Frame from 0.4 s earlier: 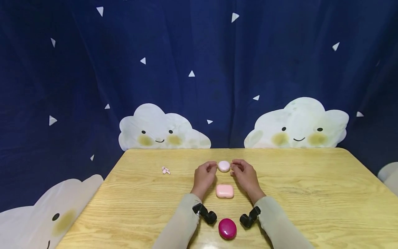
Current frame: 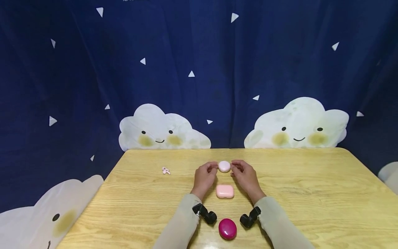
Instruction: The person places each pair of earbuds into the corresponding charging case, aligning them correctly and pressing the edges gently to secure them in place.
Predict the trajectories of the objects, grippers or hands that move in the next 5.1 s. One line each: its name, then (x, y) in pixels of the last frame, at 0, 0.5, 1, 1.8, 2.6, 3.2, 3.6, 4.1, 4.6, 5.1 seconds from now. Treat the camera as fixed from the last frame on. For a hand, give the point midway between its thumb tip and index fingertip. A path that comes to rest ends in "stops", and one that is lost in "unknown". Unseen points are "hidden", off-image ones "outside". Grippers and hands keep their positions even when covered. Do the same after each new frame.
left hand: (218, 165) (218, 164) (219, 164) (221, 162) (222, 165) (222, 164) (222, 162) (221, 162) (222, 162) (209, 155)

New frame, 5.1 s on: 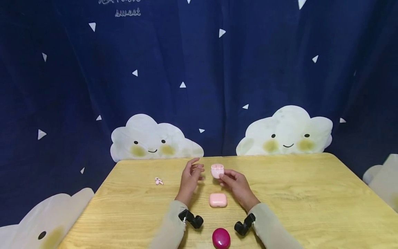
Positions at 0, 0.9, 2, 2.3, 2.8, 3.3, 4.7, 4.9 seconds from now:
pale pink earbud: (158, 183) (158, 182) (159, 186) (159, 185) (162, 182) (175, 176) (207, 165) (208, 165)
left hand: (202, 162) (159, 180) (161, 186) (162, 185) (165, 182) (177, 176) (208, 165) (210, 165)

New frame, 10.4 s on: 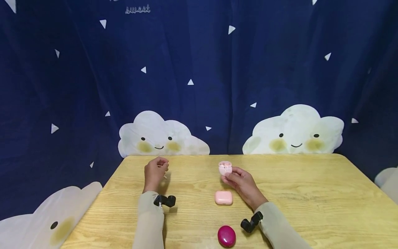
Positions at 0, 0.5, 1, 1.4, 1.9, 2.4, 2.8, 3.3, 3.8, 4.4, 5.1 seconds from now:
pale pink earbud: (165, 176) (165, 176) (166, 177) (167, 173) (169, 168) (170, 163) (184, 160) (199, 162) (209, 162) (214, 161) (217, 161)
left hand: (170, 162) (164, 170) (165, 173) (165, 175) (165, 173) (174, 163) (187, 161) (202, 163) (214, 163) (216, 162) (219, 161)

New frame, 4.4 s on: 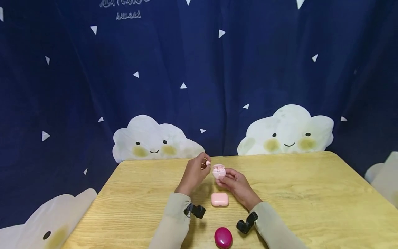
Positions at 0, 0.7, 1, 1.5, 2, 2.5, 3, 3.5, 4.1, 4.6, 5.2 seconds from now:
pale pink earbud: (208, 163) (210, 163) (212, 162) (216, 165) (218, 168) (220, 169) (221, 170) (220, 170) (223, 169) stops
left hand: (211, 163) (214, 163) (215, 162) (218, 165) (221, 167) (222, 168) (222, 168) (221, 170) (214, 164) (216, 171) (216, 171)

